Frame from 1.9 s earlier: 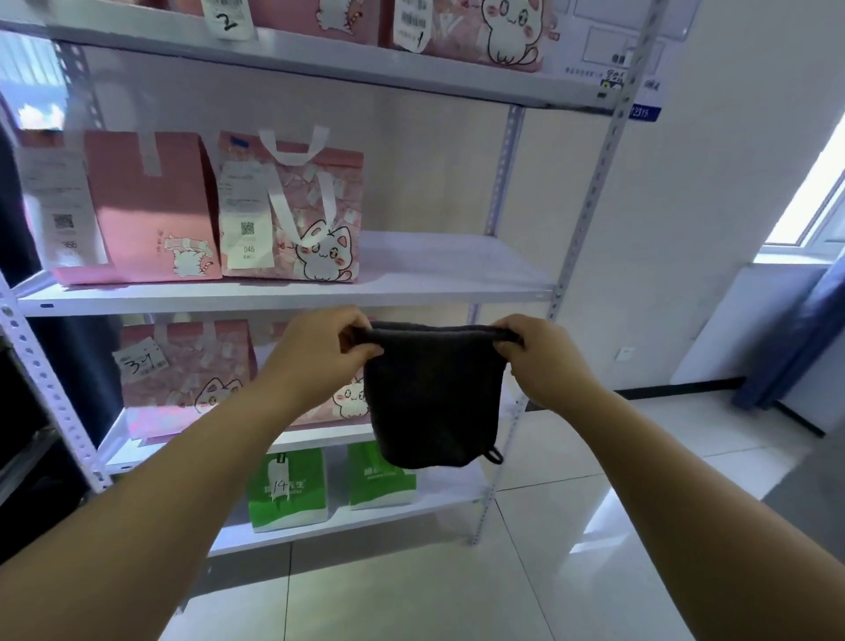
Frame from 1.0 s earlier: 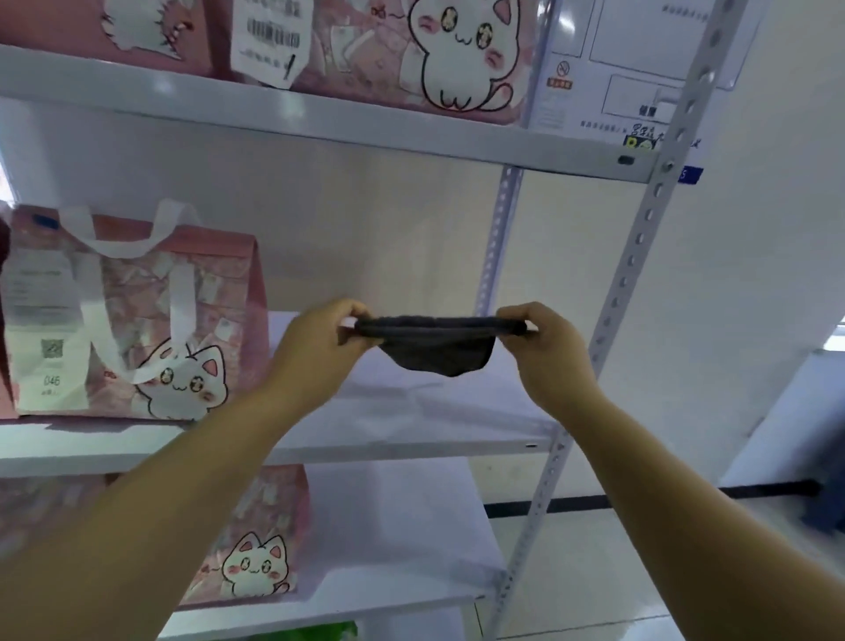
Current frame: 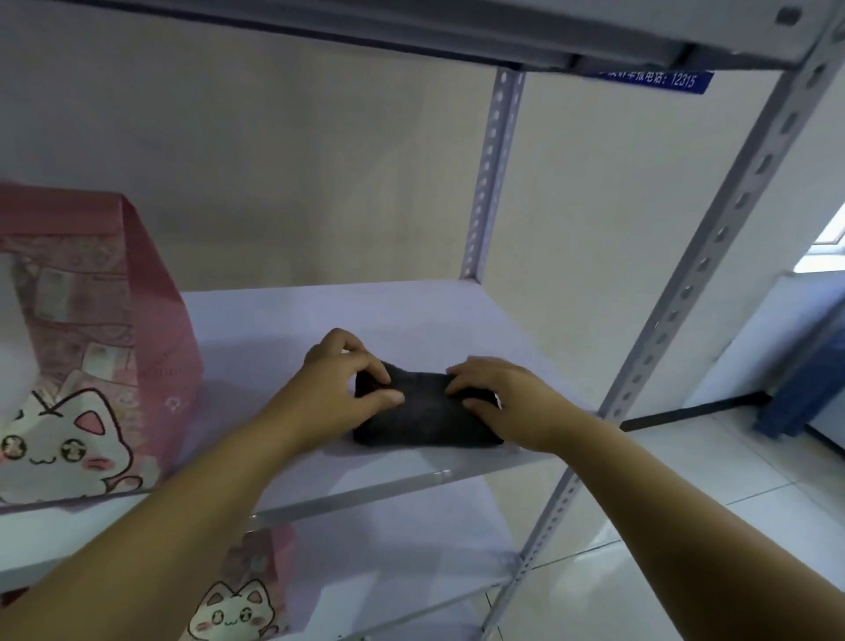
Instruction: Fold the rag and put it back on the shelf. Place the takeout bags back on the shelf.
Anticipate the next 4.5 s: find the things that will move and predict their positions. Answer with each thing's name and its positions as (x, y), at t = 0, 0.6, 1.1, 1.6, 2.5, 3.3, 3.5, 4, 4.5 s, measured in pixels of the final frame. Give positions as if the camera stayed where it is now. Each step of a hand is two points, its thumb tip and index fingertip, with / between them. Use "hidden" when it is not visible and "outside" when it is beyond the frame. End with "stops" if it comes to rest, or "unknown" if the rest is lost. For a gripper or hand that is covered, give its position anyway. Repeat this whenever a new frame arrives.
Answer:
black rag: (425, 410) (484, 396) (513, 371) (530, 383) stops
left hand: (399, 395)/(388, 386) (451, 377)/(448, 360) (487, 376)/(487, 349) (468, 391)/(466, 383) unknown
right hand: (464, 398)/(446, 389) (498, 408)/(504, 405) (530, 386)/(536, 397) (548, 362)/(552, 370) (59, 435)/(156, 413) unknown

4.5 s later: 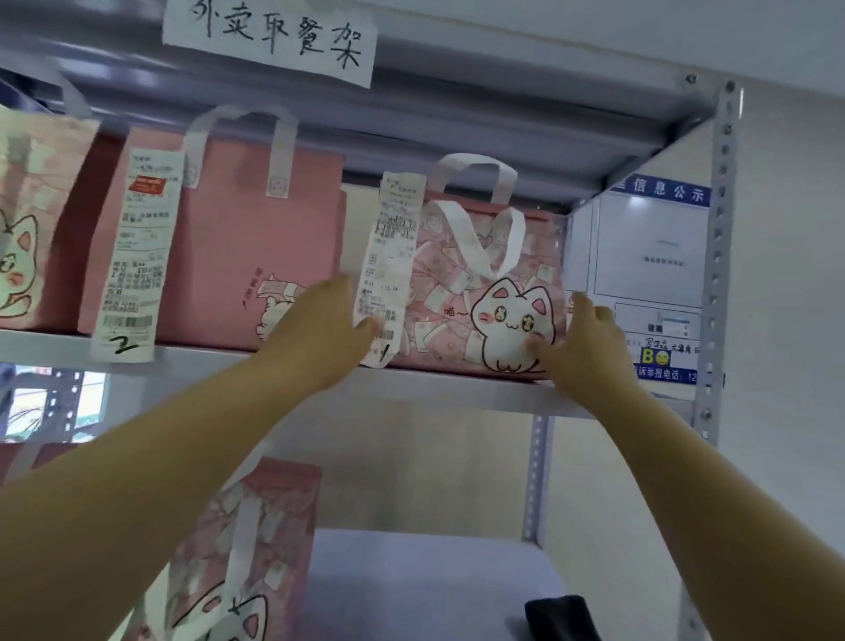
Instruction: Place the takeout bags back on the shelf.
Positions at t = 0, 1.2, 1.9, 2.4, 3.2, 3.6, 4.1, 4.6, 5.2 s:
pink patterned cat bag with receipt marked 1: (469, 284) (518, 406) (452, 622) (446, 589) (438, 588) stops
pink patterned cat bag with receipt marked 3: (37, 222) (37, 222) (37, 222) (37, 222) (37, 222) (37, 222) (37, 222) (10, 222) outside
left hand: (381, 316)/(365, 310) (310, 559)/(281, 482) outside outside (251, 580)/(232, 559) outside outside outside outside
right hand: (530, 339)/(569, 300) (650, 581)/(743, 493) outside outside (390, 575)/(400, 545) (88, 427)/(130, 408) outside (43, 268)/(23, 270) (15, 241)/(27, 251)

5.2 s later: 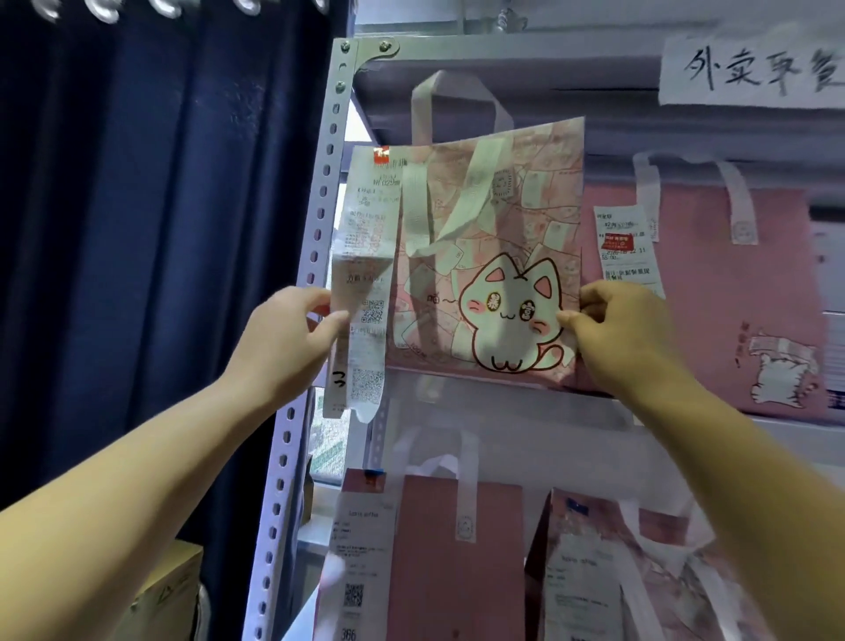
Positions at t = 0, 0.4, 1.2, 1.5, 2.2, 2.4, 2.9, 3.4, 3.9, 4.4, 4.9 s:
pink patterned cat bag with receipt marked 3: (469, 258) (469, 207) outside outside outside outside outside stops
left hand: (345, 306)/(351, 310) (303, 255)/(328, 251) outside outside outside outside outside outside outside outside outside
right hand: (559, 308)/(572, 317) (605, 270)/(602, 264) outside outside outside outside outside outside outside outside unknown

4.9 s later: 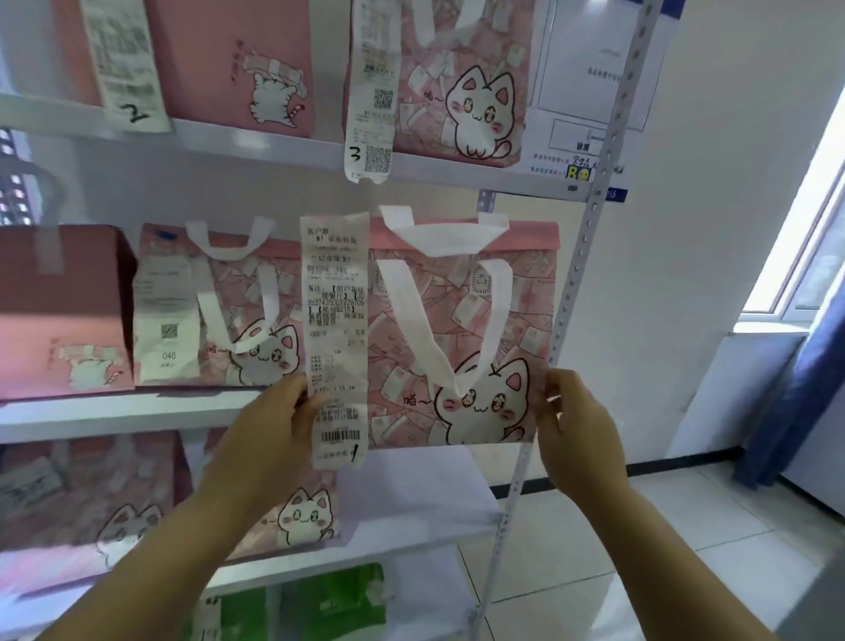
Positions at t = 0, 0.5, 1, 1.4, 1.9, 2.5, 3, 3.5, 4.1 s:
pink patterned cat bag with receipt marked 1: (433, 334) (188, 111) outside outside outside outside outside stops
left hand: (324, 395)/(323, 411) outside outside outside outside outside outside outside outside
right hand: (534, 389)/(532, 381) (408, 251)/(414, 231) outside outside outside outside outside outside (182, 362)/(193, 377)

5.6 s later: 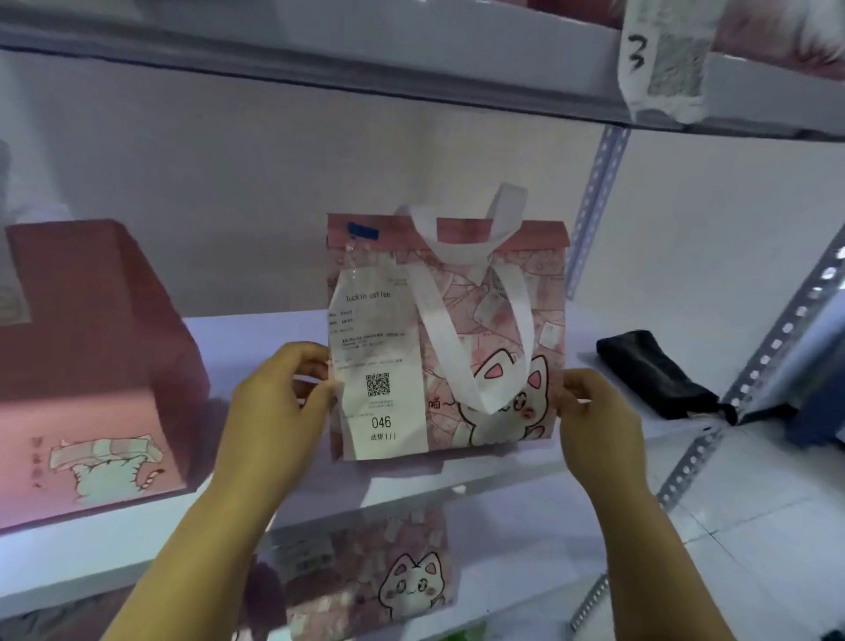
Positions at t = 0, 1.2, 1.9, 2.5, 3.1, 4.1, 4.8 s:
pink patterned cat bag with receipt 046: (446, 337) (553, 315) stops
pink patterned cat bag with label 39: (150, 614) (150, 614) (150, 614) (150, 614) (150, 614) outside outside
left hand: (335, 379)/(336, 360) (530, 399)/(524, 386) outside outside outside outside outside
right hand: (564, 391)/(549, 380) (705, 379)/(700, 371) (568, 606)/(562, 587) outside outside/(247, 616) outside outside

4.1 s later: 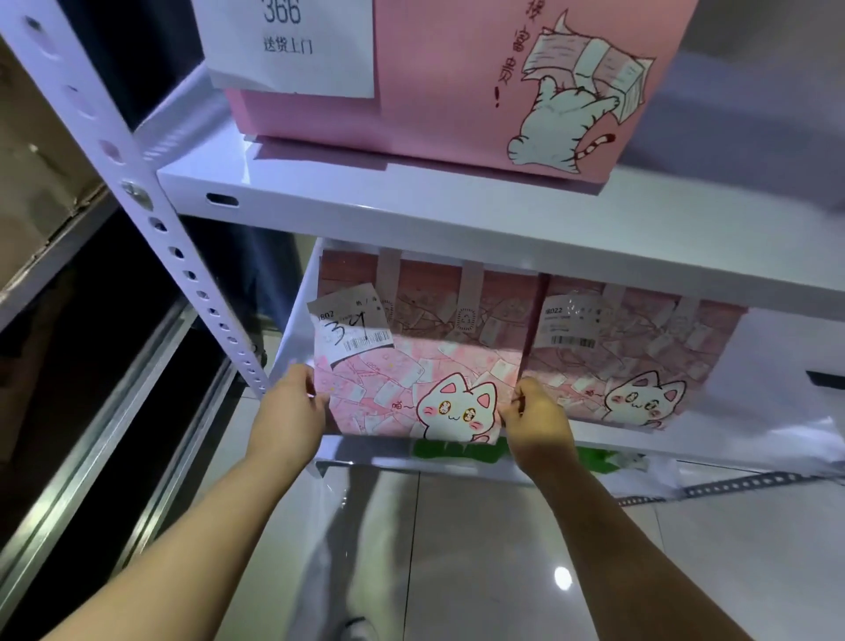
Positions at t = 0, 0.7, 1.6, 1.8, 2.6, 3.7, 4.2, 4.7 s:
pink patterned cat bag with label 39: (420, 350) (514, 553) hidden outside outside outside stops
plain pink bag with receipt 366: (442, 73) (442, 73) (442, 73) (442, 73) (442, 73) (442, 73) (442, 73) outside
left hand: (315, 394)/(316, 391) outside unknown
right hand: (507, 403)/(506, 399) (648, 613)/outside unknown

